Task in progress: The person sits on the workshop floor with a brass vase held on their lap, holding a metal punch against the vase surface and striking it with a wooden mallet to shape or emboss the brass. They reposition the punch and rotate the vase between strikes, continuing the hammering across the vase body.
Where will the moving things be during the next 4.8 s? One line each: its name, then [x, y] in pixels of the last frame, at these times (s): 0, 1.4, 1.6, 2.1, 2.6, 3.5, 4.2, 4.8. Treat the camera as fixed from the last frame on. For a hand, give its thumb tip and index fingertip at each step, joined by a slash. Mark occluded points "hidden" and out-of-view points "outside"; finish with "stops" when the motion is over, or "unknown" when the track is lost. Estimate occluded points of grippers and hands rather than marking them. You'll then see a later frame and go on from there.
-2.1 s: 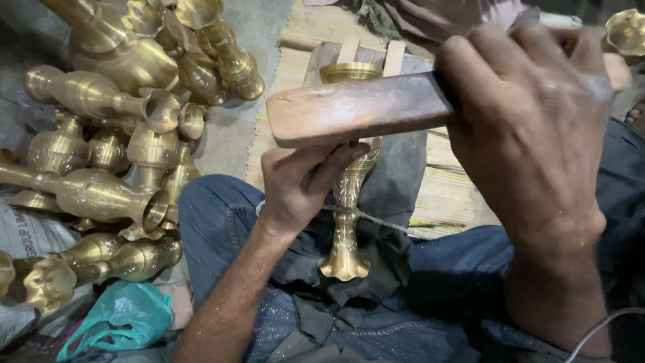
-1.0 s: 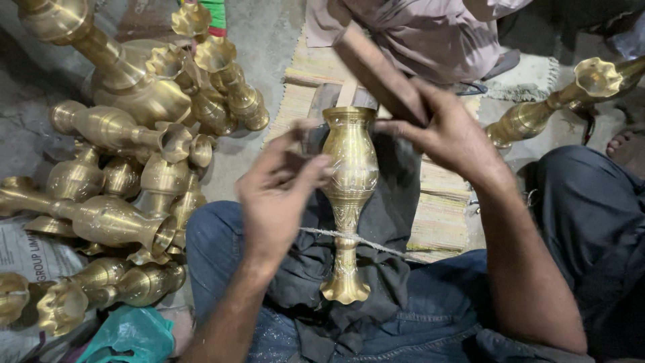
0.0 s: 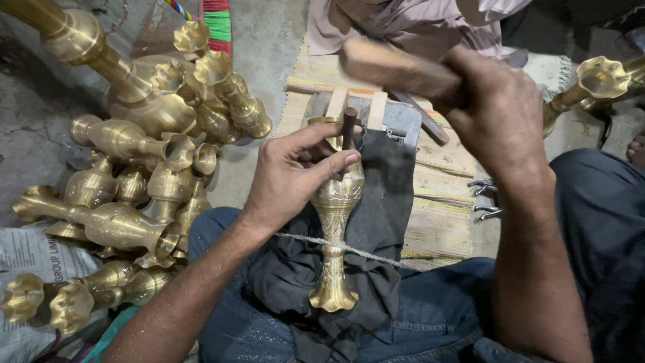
wooden mallet: [423, 78] [460, 58] [436, 67] [415, 74] [407, 97] [436, 66] [417, 77] [413, 86]
right hand: [439, 94]/[447, 74] [421, 94]/[432, 92] [421, 103]/[441, 99] [414, 120]/[415, 107] [421, 120]/[421, 87] [414, 101]/[444, 95] [410, 119]/[420, 108] [426, 116]/[432, 92]

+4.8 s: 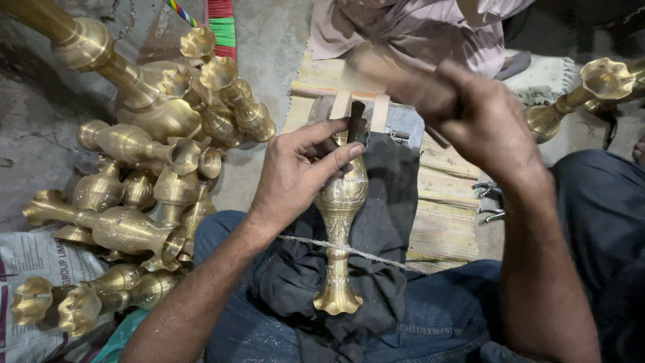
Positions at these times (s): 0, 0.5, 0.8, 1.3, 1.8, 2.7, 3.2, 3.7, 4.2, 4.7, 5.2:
wooden mallet: [418, 89] [426, 62] [444, 65] [413, 97] [369, 95] [358, 98] [339, 107] [387, 71] [430, 67] [424, 67] [426, 79]
dark metal punch: [355, 125] [354, 125] [352, 123] [352, 122] [289, 114] [306, 146] [306, 146] [342, 131] [336, 135] [342, 137] [345, 140]
left hand: [355, 154]/[351, 127] [353, 154]/[350, 125] [354, 152]/[347, 122] [352, 153]/[348, 127] [292, 119]/[291, 99] [320, 163]/[311, 130] [318, 155]/[315, 132] [353, 150]/[338, 126] [354, 149]/[337, 135] [354, 156]/[338, 131] [356, 156]/[341, 130]
right hand: [432, 118]/[437, 94] [423, 121]/[439, 106] [431, 107]/[436, 105] [430, 120]/[434, 94] [350, 141]/[362, 129] [341, 140]/[357, 108] [343, 134]/[367, 118] [379, 113]/[399, 80] [433, 86]/[446, 50] [448, 76]/[442, 43] [437, 108]/[437, 58]

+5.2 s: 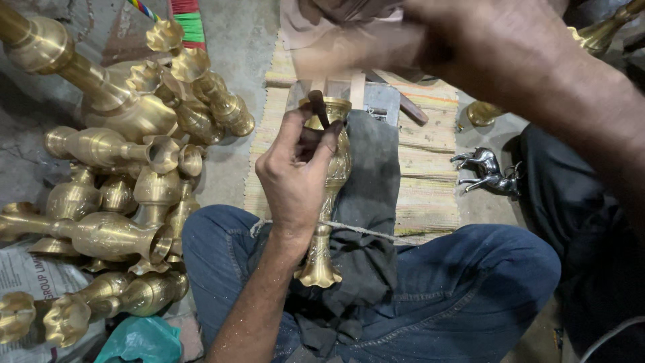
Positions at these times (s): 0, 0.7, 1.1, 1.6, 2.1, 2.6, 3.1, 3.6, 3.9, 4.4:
wooden mallet: [393, 46] [392, 46] [396, 53] [400, 56] [409, 25] [431, 29] [407, 67] [407, 62] [438, 36] [408, 54]
right hand: [406, 74]/[402, 25] [415, 62]/[415, 27] [418, 64]/[428, 40] [426, 61]/[422, 33] [425, 63]/[438, 51] [430, 68]/[448, 68] [431, 77]/[433, 48] [421, 75]/[421, 44] [419, 65]/[450, 62] [424, 88]/[422, 79]

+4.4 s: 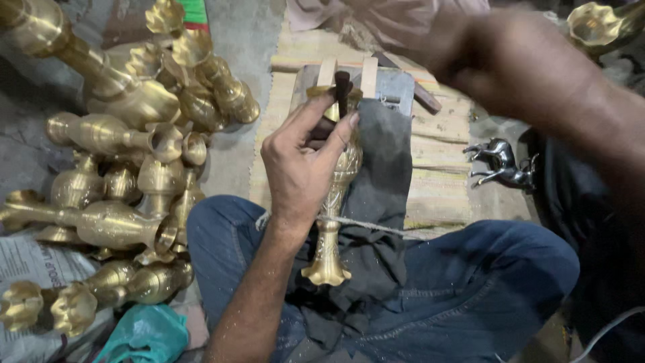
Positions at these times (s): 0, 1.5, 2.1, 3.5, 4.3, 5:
wooden mallet: [428, 35] [458, 33] [427, 45] [407, 59] [410, 66] [411, 65]
dark metal punch: [343, 97] [347, 102] [349, 104] [340, 123] stops
left hand: [352, 119]/[339, 90] [354, 126]/[344, 93] [356, 127]/[345, 97] [349, 138]/[337, 102] [347, 139]/[336, 107] [348, 140]/[337, 108]
right hand: [444, 74]/[442, 63] [434, 63]/[468, 62] [447, 65]/[457, 44] [422, 66]/[402, 17] [429, 77]/[429, 31] [425, 69]/[428, 29]

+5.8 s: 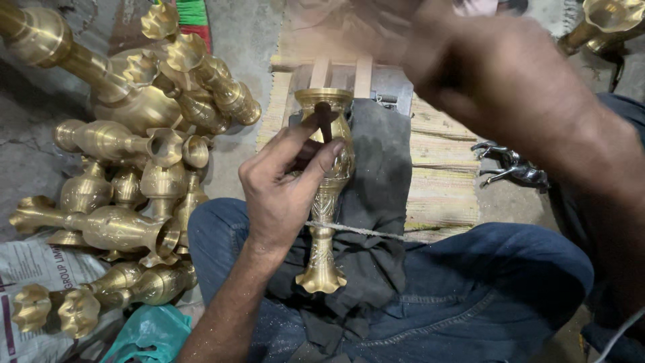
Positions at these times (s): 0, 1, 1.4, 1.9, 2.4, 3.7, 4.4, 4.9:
wooden mallet: [393, 35] [407, 81] [406, 89] [412, 85] [432, 63] [447, 74] [425, 95] [437, 89]
dark metal punch: [326, 126] [329, 139] [331, 142] [332, 141] [336, 141] [339, 135] [339, 133] [341, 128]
left hand: [336, 149]/[321, 114] [337, 156]/[326, 124] [341, 157]/[328, 135] [339, 161]/[331, 127] [338, 162]/[331, 128] [340, 161]/[334, 120] [334, 155]/[334, 116] [332, 158]/[336, 115]
right hand: [420, 82]/[423, 55] [417, 89]/[427, 48] [428, 92]/[426, 50] [431, 80]/[451, 58] [432, 92]/[440, 67] [429, 100]/[446, 70] [434, 117]/[452, 99] [423, 101]/[447, 82]

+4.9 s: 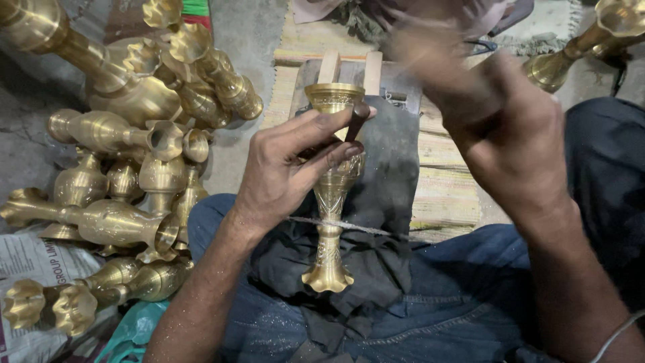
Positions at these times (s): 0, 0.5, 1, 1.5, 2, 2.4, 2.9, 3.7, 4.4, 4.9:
wooden mallet: [459, 86] [461, 39] [402, 74] [418, 74] [422, 93] [408, 94] [423, 91] [414, 98] [495, 28] [447, 61]
dark metal punch: [356, 124] [339, 119] [365, 127] [364, 129] [352, 142] [360, 135] [359, 139] [356, 140] [361, 132] [360, 130]
left hand: [345, 155]/[352, 111] [337, 141]/[344, 105] [355, 155]/[359, 119] [355, 158]/[361, 124] [355, 165]/[356, 138] [355, 160]/[360, 131] [352, 164]/[357, 131] [349, 163]/[358, 137] [348, 161]/[355, 122] [350, 159]/[358, 121]
right hand: [443, 98]/[470, 79] [427, 80]/[458, 12] [404, 94]/[407, 47] [420, 69]/[427, 38] [427, 78]/[438, 71] [417, 90]/[428, 75] [419, 84]/[432, 66] [413, 96]/[429, 78] [430, 72]/[439, 76] [417, 87]/[434, 80]

